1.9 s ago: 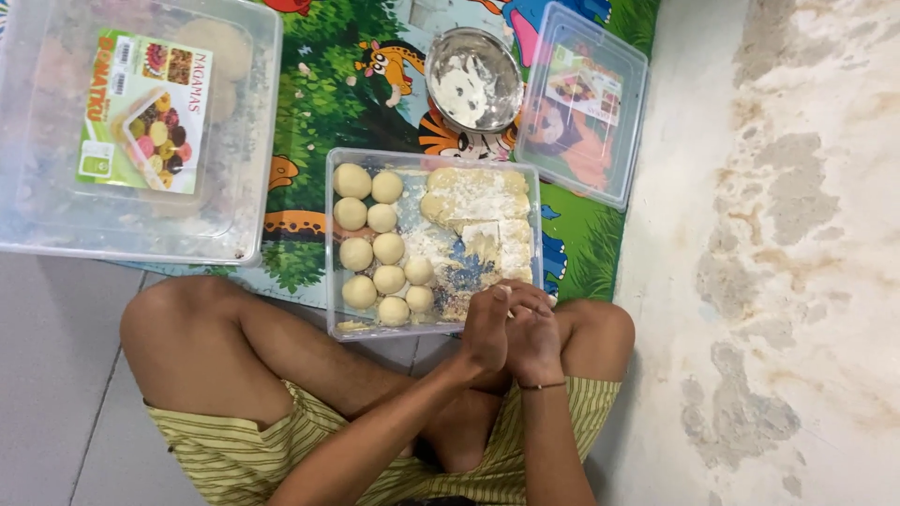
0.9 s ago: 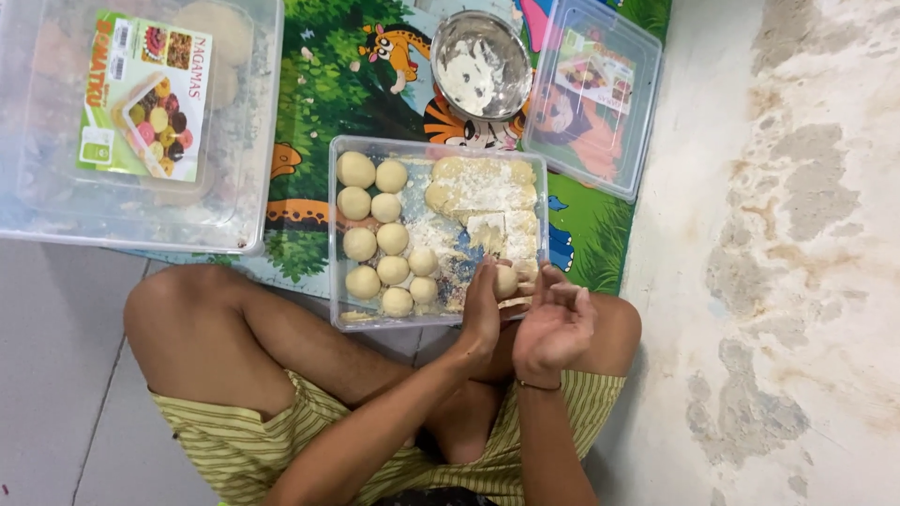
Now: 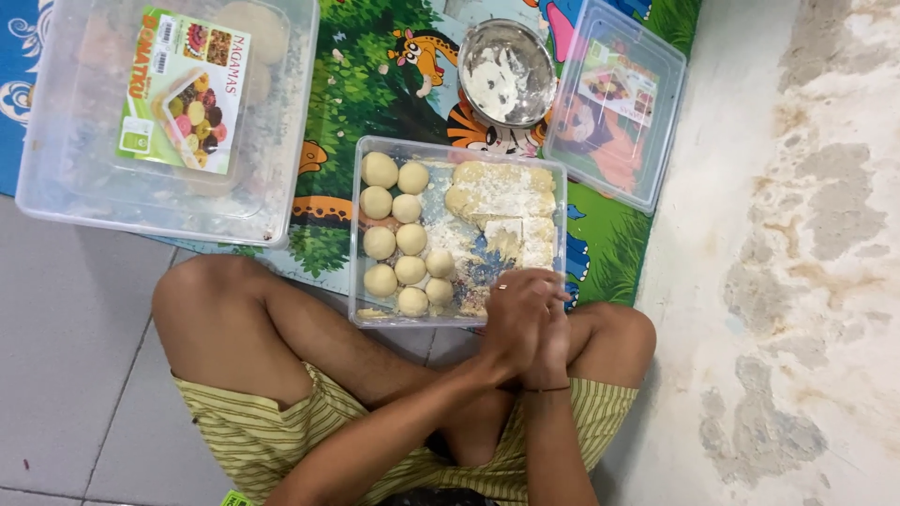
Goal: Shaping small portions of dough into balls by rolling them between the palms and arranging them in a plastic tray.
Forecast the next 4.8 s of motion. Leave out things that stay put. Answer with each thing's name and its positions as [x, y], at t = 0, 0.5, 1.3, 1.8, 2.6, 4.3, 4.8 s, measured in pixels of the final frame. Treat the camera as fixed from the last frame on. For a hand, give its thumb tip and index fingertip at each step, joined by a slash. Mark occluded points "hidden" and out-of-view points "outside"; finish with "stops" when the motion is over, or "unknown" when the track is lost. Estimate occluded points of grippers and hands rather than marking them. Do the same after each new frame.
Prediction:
pale dough ball: [525, 292] [516, 289] [522, 301] [568, 310] [575, 311] [551, 303] [514, 285]
left hand: [543, 275]/[559, 284] [510, 269]/[524, 276] [519, 267]/[532, 284] [555, 292]/[553, 316] [532, 274]/[546, 286] [530, 266]/[536, 272] [511, 251]/[529, 276]
right hand: [556, 287]/[554, 277] [564, 289]/[552, 289] [540, 283]/[532, 291] [567, 300]/[568, 292] [595, 281]/[580, 297] [560, 278]/[557, 284] [578, 282]/[559, 282]

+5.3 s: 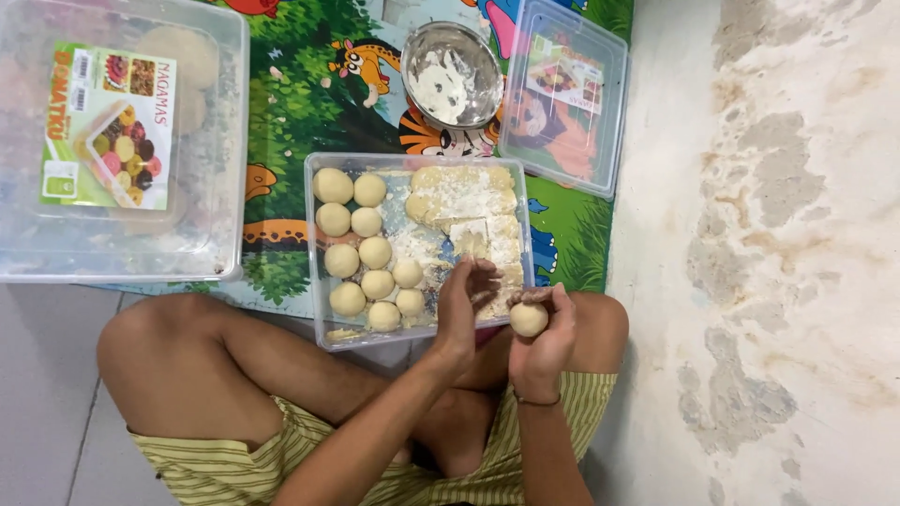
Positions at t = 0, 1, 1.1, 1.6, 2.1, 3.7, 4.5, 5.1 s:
pale dough ball: [529, 318] [498, 290] [478, 282] [534, 305] hidden hidden hidden [485, 296]
left hand: [466, 259]/[495, 273] [486, 275]/[504, 280] [468, 267]/[485, 273] [490, 269]/[510, 275] [517, 284]/[537, 304] [524, 289]/[533, 315] [531, 299]/[532, 312] [471, 264]/[490, 279]
right hand: [553, 285]/[537, 302] [515, 282]/[515, 276] [524, 287]/[520, 278] [540, 290]/[530, 294] [521, 290]/[516, 291] [529, 289]/[516, 292] [526, 324]/[528, 323] [535, 277]/[519, 280]

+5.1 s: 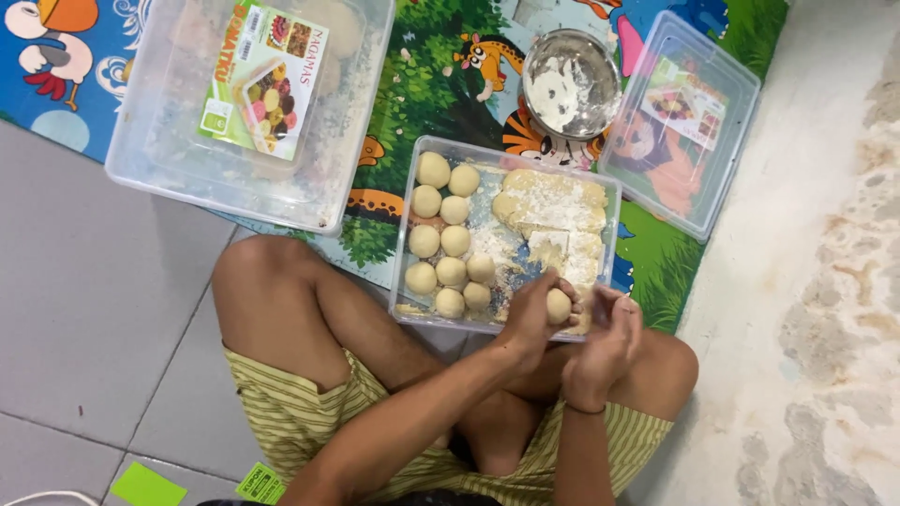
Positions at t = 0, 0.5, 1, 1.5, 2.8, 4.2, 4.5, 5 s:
pale dough ball: [557, 305] [543, 288] [561, 334] [576, 339] [572, 331] [583, 345] [578, 344] [575, 331]
left hand: [550, 270]/[566, 289] [541, 253]/[556, 275] [570, 267]/[545, 272] [557, 281]/[548, 276] [540, 284]/[560, 252] [581, 279]/[581, 299] [587, 298]/[593, 299] [590, 307]/[591, 301]
right hand: [618, 298]/[600, 297] [595, 320]/[583, 316] [577, 307]/[571, 317] [590, 313]/[583, 319] [587, 319]/[570, 314] [609, 325]/[589, 329] [598, 328]/[581, 324] [599, 325]/[588, 313]

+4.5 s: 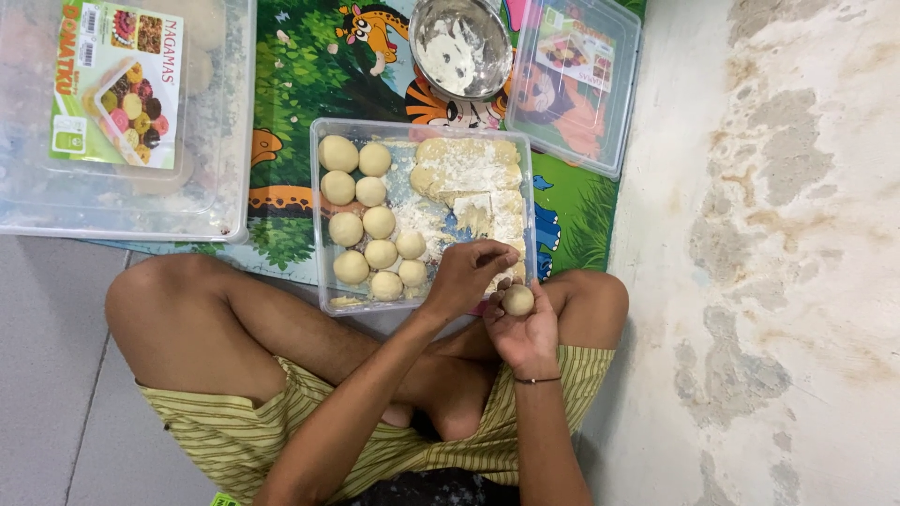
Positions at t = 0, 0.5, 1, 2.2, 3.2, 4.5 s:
pale dough ball: [517, 299] [510, 286] [522, 290] stops
left hand: [509, 251]/[516, 252] [514, 259]/[514, 254] [516, 259]/[516, 252] [527, 269]/[536, 261] [518, 269]/[521, 265] [536, 279]/[538, 275]
right hand: [533, 280]/[516, 280] [530, 276]/[518, 267] [548, 270]/[523, 268] [562, 269]/[534, 265] [552, 267]/[526, 260] [554, 266]/[526, 260]

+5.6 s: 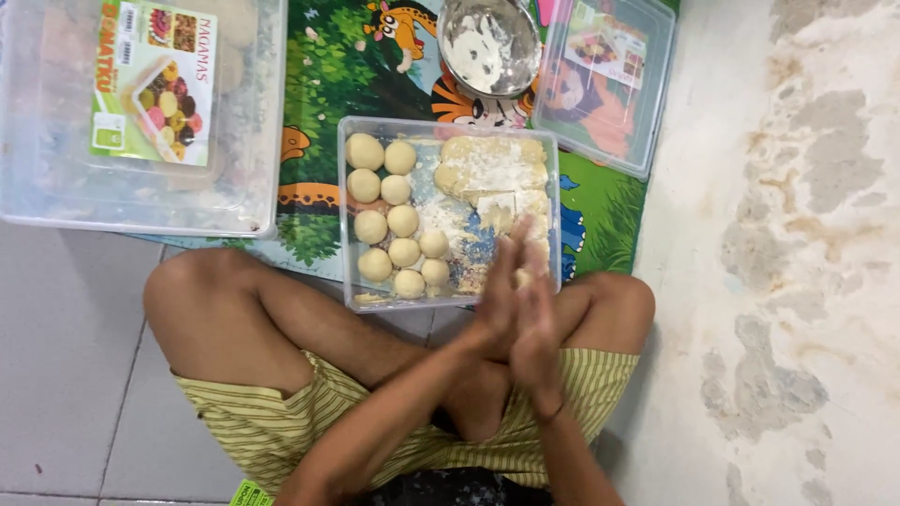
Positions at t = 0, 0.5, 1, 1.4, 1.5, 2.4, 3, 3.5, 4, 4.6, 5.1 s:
pale dough ball: [522, 280] [583, 301] [555, 316] [555, 318] [555, 319] hidden hidden hidden [517, 308] [501, 293] [510, 293]
left hand: [498, 237]/[510, 201] [568, 331]/[580, 263] [554, 268]/[577, 263] [553, 266]/[573, 280] [558, 273]/[579, 295] [450, 217]/[536, 241] [456, 232]/[531, 229] [492, 261]/[502, 246] [462, 237]/[538, 230] [445, 223]/[520, 211] [454, 222]/[539, 217]
right hand: [528, 284]/[537, 245] [606, 268]/[614, 225] [579, 266]/[574, 233] [568, 272]/[535, 252] [600, 276]/[567, 246] [503, 270]/[488, 253] [476, 288]/[478, 261] [492, 289]/[488, 251] [511, 284]/[510, 237] [494, 293]/[508, 242] [466, 299]/[481, 252]

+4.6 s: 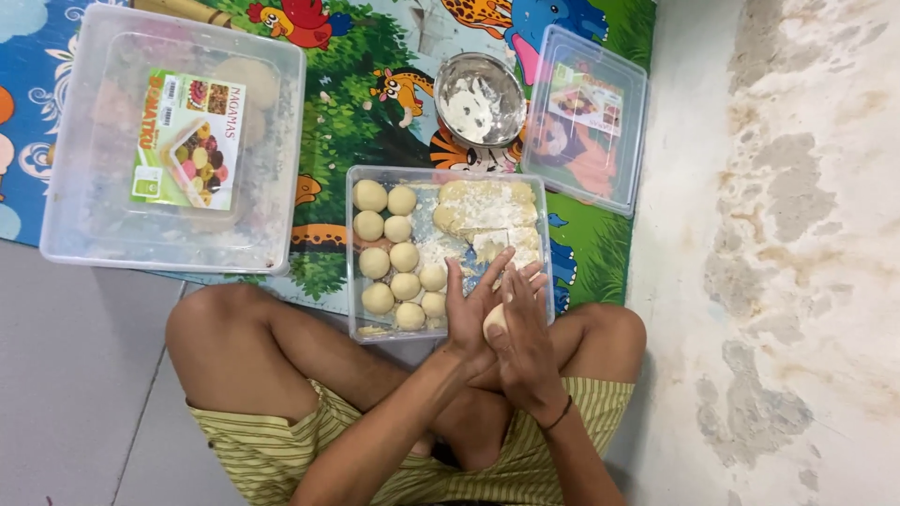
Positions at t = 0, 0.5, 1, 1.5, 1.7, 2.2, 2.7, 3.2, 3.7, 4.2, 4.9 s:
pale dough ball: [496, 323] [505, 323] [513, 323] [492, 302] hidden hidden hidden hidden hidden [552, 345] [546, 347]
left hand: [444, 260]/[512, 248] [452, 259]/[529, 253] [521, 275]/[546, 289] [507, 279]/[504, 298] [567, 327]/[552, 328] [519, 288]/[542, 311] [556, 329]/[546, 337] [508, 290]/[534, 308] [550, 321]/[546, 339] [521, 302]/[543, 313] [550, 322]/[561, 328]
right hand: [489, 323]/[501, 275] [463, 328]/[476, 285] [516, 288]/[514, 276] [544, 295]/[531, 295] [521, 328]/[520, 333] [557, 321]/[546, 332] [519, 333]/[521, 338] [554, 339]/[559, 325] [554, 330]/[527, 326] [572, 321]/[547, 333] [546, 331]/[542, 347]

